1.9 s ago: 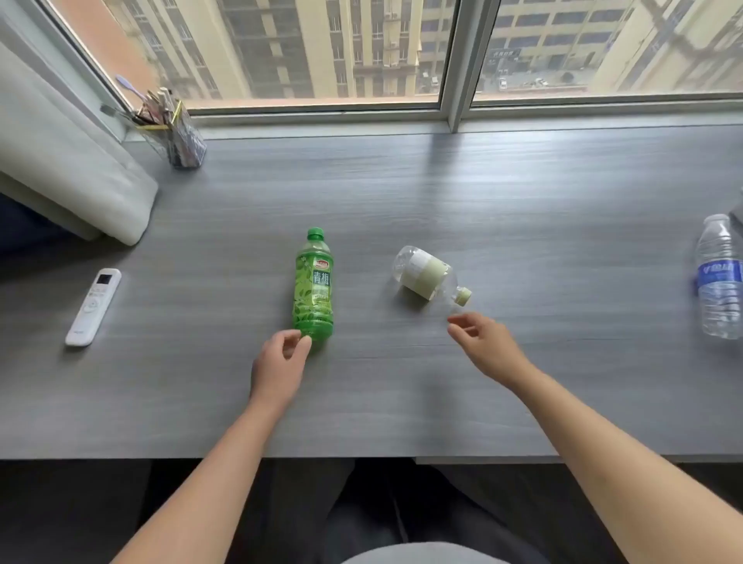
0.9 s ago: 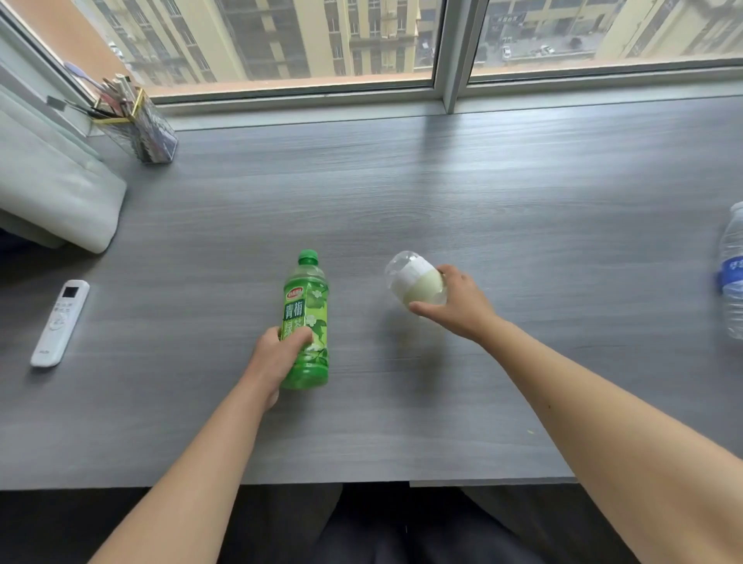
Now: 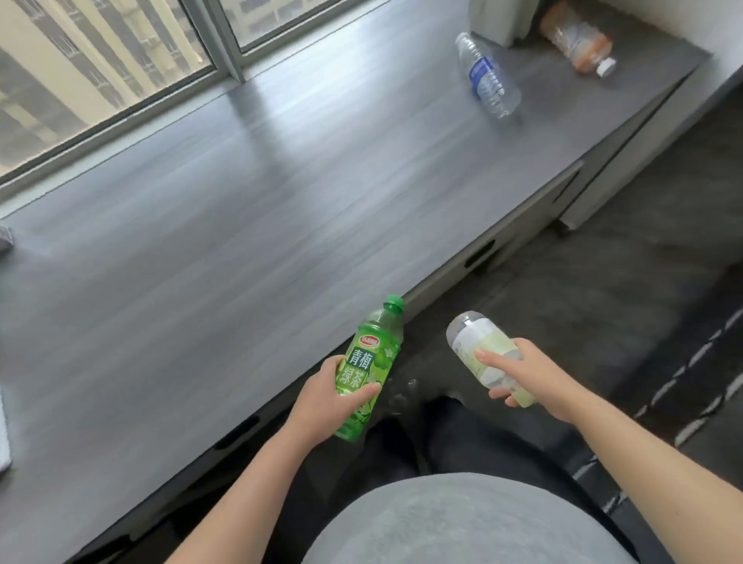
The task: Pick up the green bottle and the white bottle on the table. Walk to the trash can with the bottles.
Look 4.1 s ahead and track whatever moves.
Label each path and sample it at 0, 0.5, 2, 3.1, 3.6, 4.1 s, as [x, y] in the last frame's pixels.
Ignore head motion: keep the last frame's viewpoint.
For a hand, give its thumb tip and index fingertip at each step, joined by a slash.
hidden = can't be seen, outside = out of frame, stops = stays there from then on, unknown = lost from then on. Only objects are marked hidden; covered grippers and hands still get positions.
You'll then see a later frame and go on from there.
green tea bottle: [368, 367] [452, 374] [696, 173] outside outside outside
clear bottle with white and pale green label: [488, 355] [668, 448] outside outside outside outside
left hand: [379, 384]/[356, 360] [457, 389]/[430, 367] [704, 189]/[654, 194] outside outside outside
right hand: [473, 352]/[487, 347] [644, 440]/[661, 450] outside outside outside outside

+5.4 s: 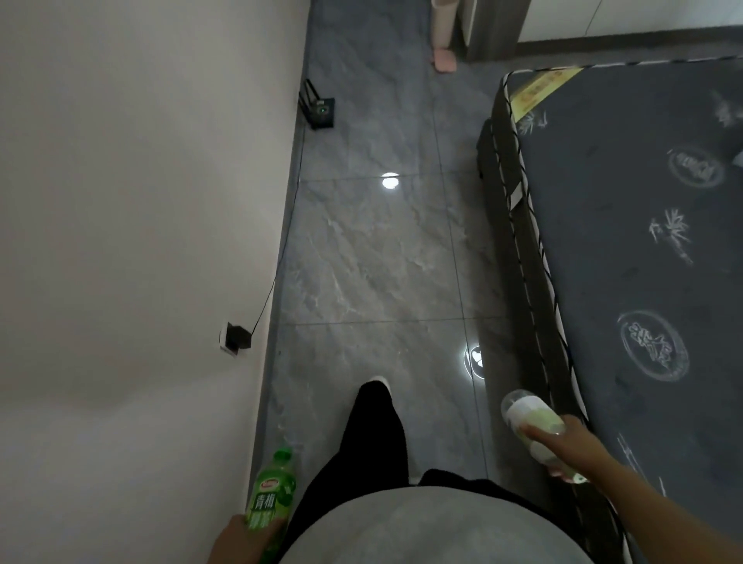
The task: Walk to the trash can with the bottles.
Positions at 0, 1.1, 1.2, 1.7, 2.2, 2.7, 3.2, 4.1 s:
green tea bottle: [268, 506] hidden hidden [342, 67] [343, 25] outside outside outside
clear bottle with white and pale green label: [537, 427] hidden hidden [501, 99] [482, 36] outside outside outside

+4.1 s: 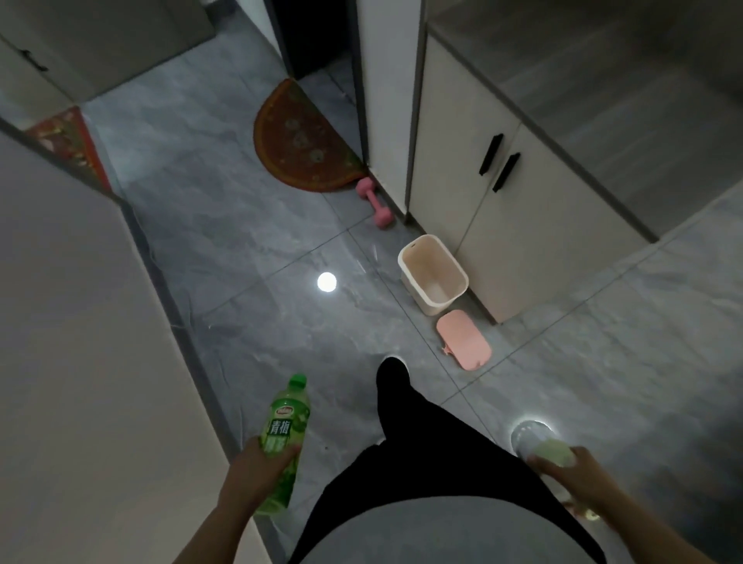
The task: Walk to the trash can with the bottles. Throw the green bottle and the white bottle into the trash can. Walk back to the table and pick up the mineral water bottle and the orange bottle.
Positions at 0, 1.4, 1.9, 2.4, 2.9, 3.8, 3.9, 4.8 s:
green tea bottle: [282, 440] [386, 249] [429, 274] [426, 278] [433, 280] stops
clear bottle with white and pale green label: [550, 459] [426, 297] [438, 284] [436, 281] [424, 277] [426, 285] stops
left hand: [300, 442]/[276, 451] [384, 247]/[385, 232] [424, 269]/[433, 258] [427, 267]/[429, 267] [424, 265]/[424, 269] [419, 257]/[417, 264] [416, 256]/[415, 263] [386, 261]/[380, 268]
right hand: [529, 469]/[555, 470] [414, 286]/[434, 301] [426, 281]/[450, 283] [426, 281]/[447, 279] [418, 276]/[436, 274] [432, 286]/[430, 284] [429, 290]/[426, 289] [399, 394]/[391, 390]

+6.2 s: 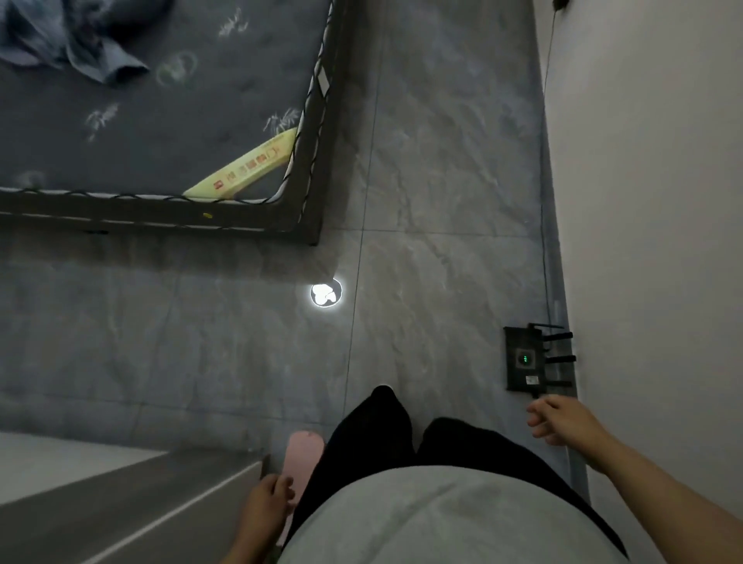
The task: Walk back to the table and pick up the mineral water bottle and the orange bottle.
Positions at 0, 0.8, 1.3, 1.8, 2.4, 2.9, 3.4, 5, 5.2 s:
left hand: [284, 481]/[292, 497] [349, 219]/[358, 224] [361, 73]/[367, 77] outside outside outside outside outside outside
right hand: [539, 408]/[528, 416] [570, 178]/[561, 191] [551, 110]/[547, 111] outside outside outside outside outside outside

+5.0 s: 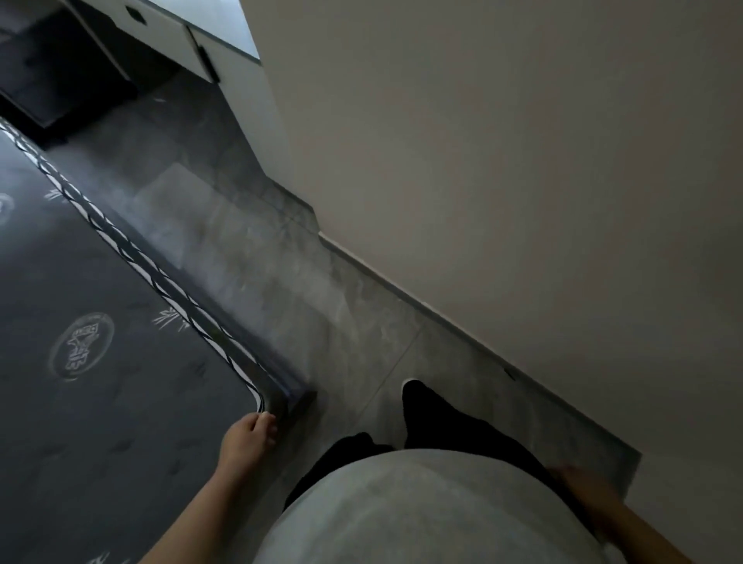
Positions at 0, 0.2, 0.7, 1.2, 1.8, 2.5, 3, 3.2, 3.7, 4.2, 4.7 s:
orange bottle with white cap: hidden hidden outside outside outside outside outside outside outside outside [286, 5]
left hand: [268, 416]/[280, 429] [278, 430]/[291, 441] [227, 361]/[241, 362] [164, 262]/[179, 264] [92, 220]/[103, 218] [72, 123]/[79, 122] [89, 56]/[93, 58] outside outside outside outside
right hand: [554, 469]/[552, 483] [529, 346]/[520, 357] [432, 257]/[427, 265] [345, 174]/[346, 186] [251, 122]/[244, 121] [227, 75]/[219, 78] [211, 47]/[202, 46] [211, 28]/[203, 27] outside outside outside

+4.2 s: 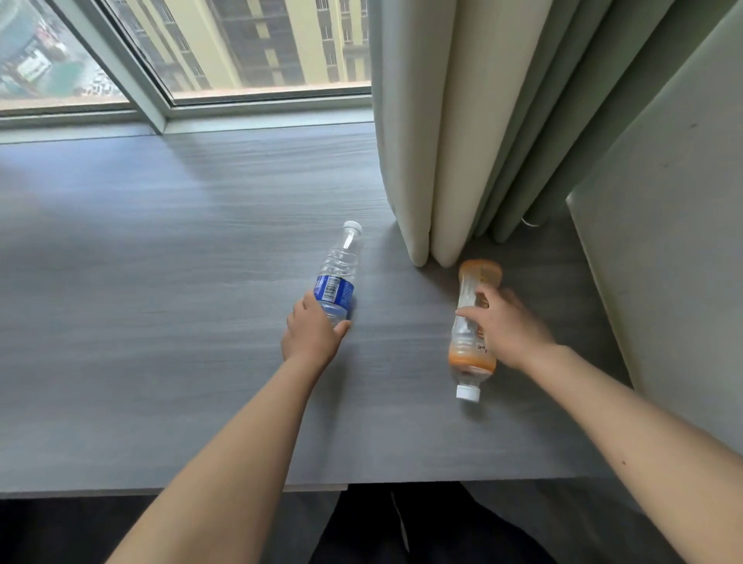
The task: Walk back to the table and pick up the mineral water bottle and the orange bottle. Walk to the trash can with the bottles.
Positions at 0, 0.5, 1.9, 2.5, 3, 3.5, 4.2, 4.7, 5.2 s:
clear water bottle with blue label: [334, 288] [328, 311] outside outside outside outside outside outside outside
orange bottle with white cap: [474, 328] [482, 331] outside outside outside outside outside outside outside
left hand: [348, 320]/[313, 296] [338, 344]/[312, 324] outside outside outside outside outside outside outside
right hand: [473, 318]/[463, 298] [450, 332]/[487, 284] outside/[500, 558] outside outside outside outside outside outside

